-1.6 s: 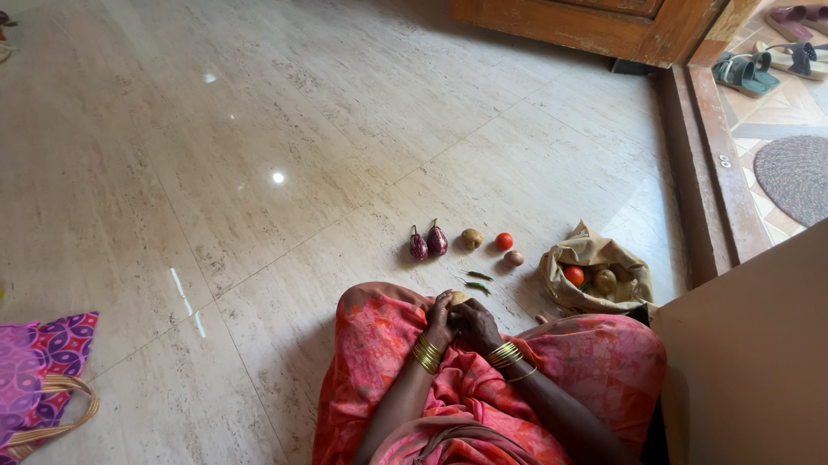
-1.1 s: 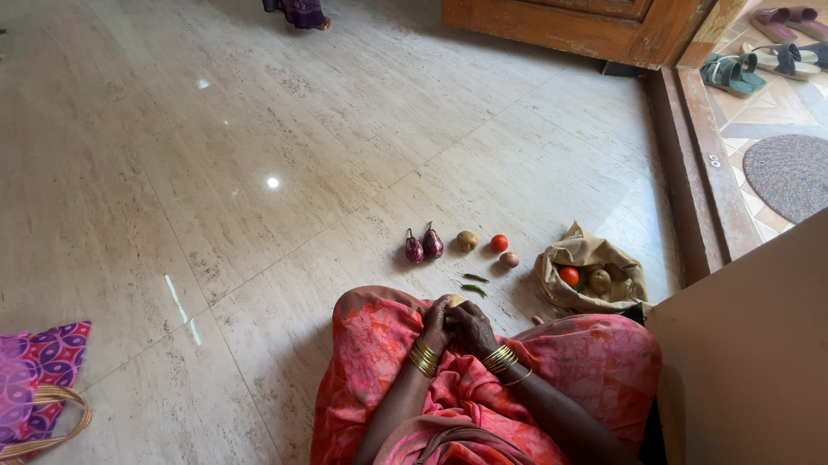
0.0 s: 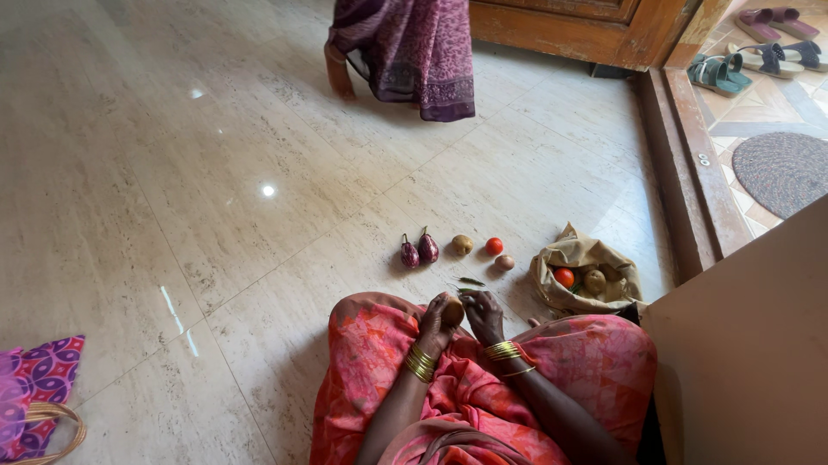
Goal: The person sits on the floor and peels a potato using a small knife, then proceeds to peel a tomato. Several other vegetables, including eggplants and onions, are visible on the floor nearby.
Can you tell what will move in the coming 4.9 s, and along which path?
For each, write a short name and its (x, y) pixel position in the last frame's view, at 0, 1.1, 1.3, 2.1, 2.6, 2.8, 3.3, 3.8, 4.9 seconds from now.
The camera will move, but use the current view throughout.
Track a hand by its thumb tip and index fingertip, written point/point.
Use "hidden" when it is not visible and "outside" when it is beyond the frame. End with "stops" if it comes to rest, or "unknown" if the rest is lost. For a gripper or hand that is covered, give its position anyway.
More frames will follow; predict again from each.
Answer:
right hand: (467, 305)/(465, 295) (454, 320)/(452, 310) (449, 327)/(446, 317) (457, 320)/(454, 312) (455, 329)/(448, 319) (454, 328)/(449, 319) (458, 321)/(454, 311) (473, 303)/(469, 292) (450, 331)/(444, 319)

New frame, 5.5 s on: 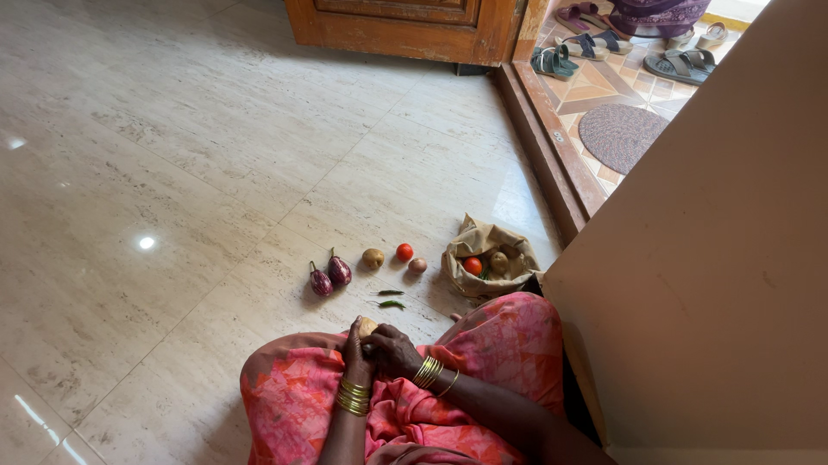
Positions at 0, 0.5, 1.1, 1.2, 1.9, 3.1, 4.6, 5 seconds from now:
right hand: (374, 348)/(365, 339) (382, 318)/(380, 309) (384, 327)/(378, 318) (387, 319)/(383, 310) (386, 316)/(383, 305) (378, 337)/(372, 327) (369, 360)/(357, 350) (372, 342)/(364, 336)

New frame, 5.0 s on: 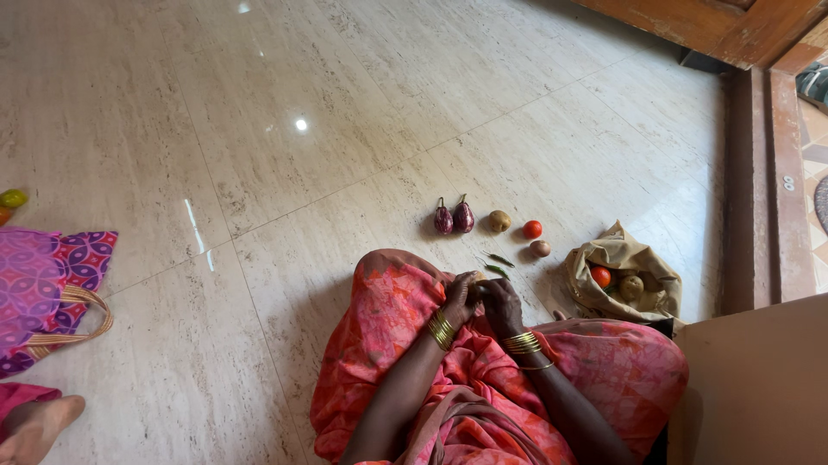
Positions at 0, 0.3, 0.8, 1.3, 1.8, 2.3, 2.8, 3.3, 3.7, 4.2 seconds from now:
light brown potato: (475, 282) (475, 281) (475, 282) (476, 290) (474, 286) (477, 279) (480, 283) (480, 267) stops
right hand: (484, 292)/(480, 283) (487, 291)/(483, 283) (477, 301)/(472, 291) (492, 291)/(488, 279) (496, 282)/(494, 273) (476, 304)/(473, 286) (495, 279)/(494, 268) (487, 282)/(490, 269) (491, 282)/(493, 268) (498, 283)/(497, 270)

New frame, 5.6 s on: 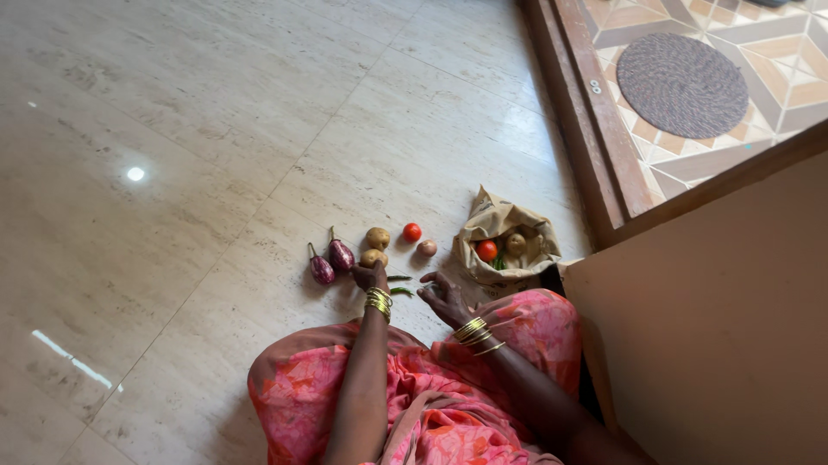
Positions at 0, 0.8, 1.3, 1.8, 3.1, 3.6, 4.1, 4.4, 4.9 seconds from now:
red tomato: (486, 251) (486, 251) (482, 249) (478, 255) (396, 329) (397, 331) (389, 327) (395, 333) (386, 329)
small metal knife: (426, 288) hidden hidden hidden (425, 287) (415, 298) (391, 353) (413, 316) (397, 332)
left hand: (379, 254)/(357, 259) (392, 441)/(394, 431) unknown
right hand: (420, 291)/(424, 282) (481, 254)/(488, 251) (479, 248)/(482, 240) (477, 259)/(481, 244) (420, 301)/(424, 284) (414, 307)/(411, 302) (404, 361)/(390, 352) (410, 319)/(404, 315) (406, 336)/(398, 328)

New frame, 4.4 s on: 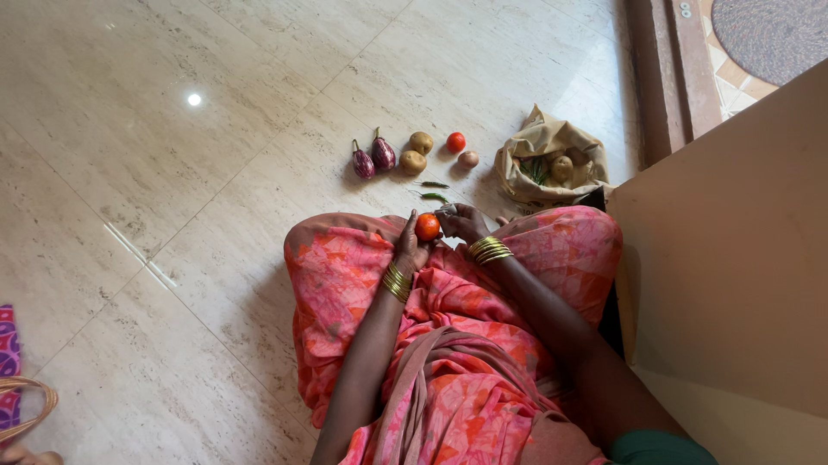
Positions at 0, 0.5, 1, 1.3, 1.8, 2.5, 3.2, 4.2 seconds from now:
small metal knife: (446, 211) (430, 217) (442, 207) (449, 201) (426, 225) (438, 212) (434, 213) (452, 203)
right hand: (443, 212)/(438, 209) (437, 222)/(430, 214) (431, 233)/(424, 223) (447, 208)/(443, 200) (430, 229)/(426, 218) (443, 218)/(440, 206) (441, 220)/(437, 208) (449, 206)/(445, 198)

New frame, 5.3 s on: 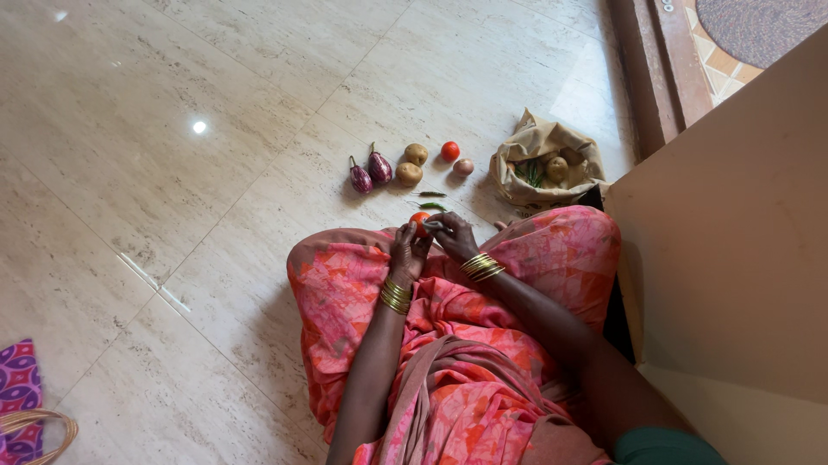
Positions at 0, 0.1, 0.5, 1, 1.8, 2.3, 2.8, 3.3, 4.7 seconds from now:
right hand: (435, 230)/(431, 219) (441, 221)/(435, 211) (434, 230)/(432, 219) (444, 219)/(438, 211) (439, 228)/(435, 221) (435, 225)/(432, 218) (429, 245)/(423, 236) (438, 222)/(433, 214) (443, 223)/(439, 216)

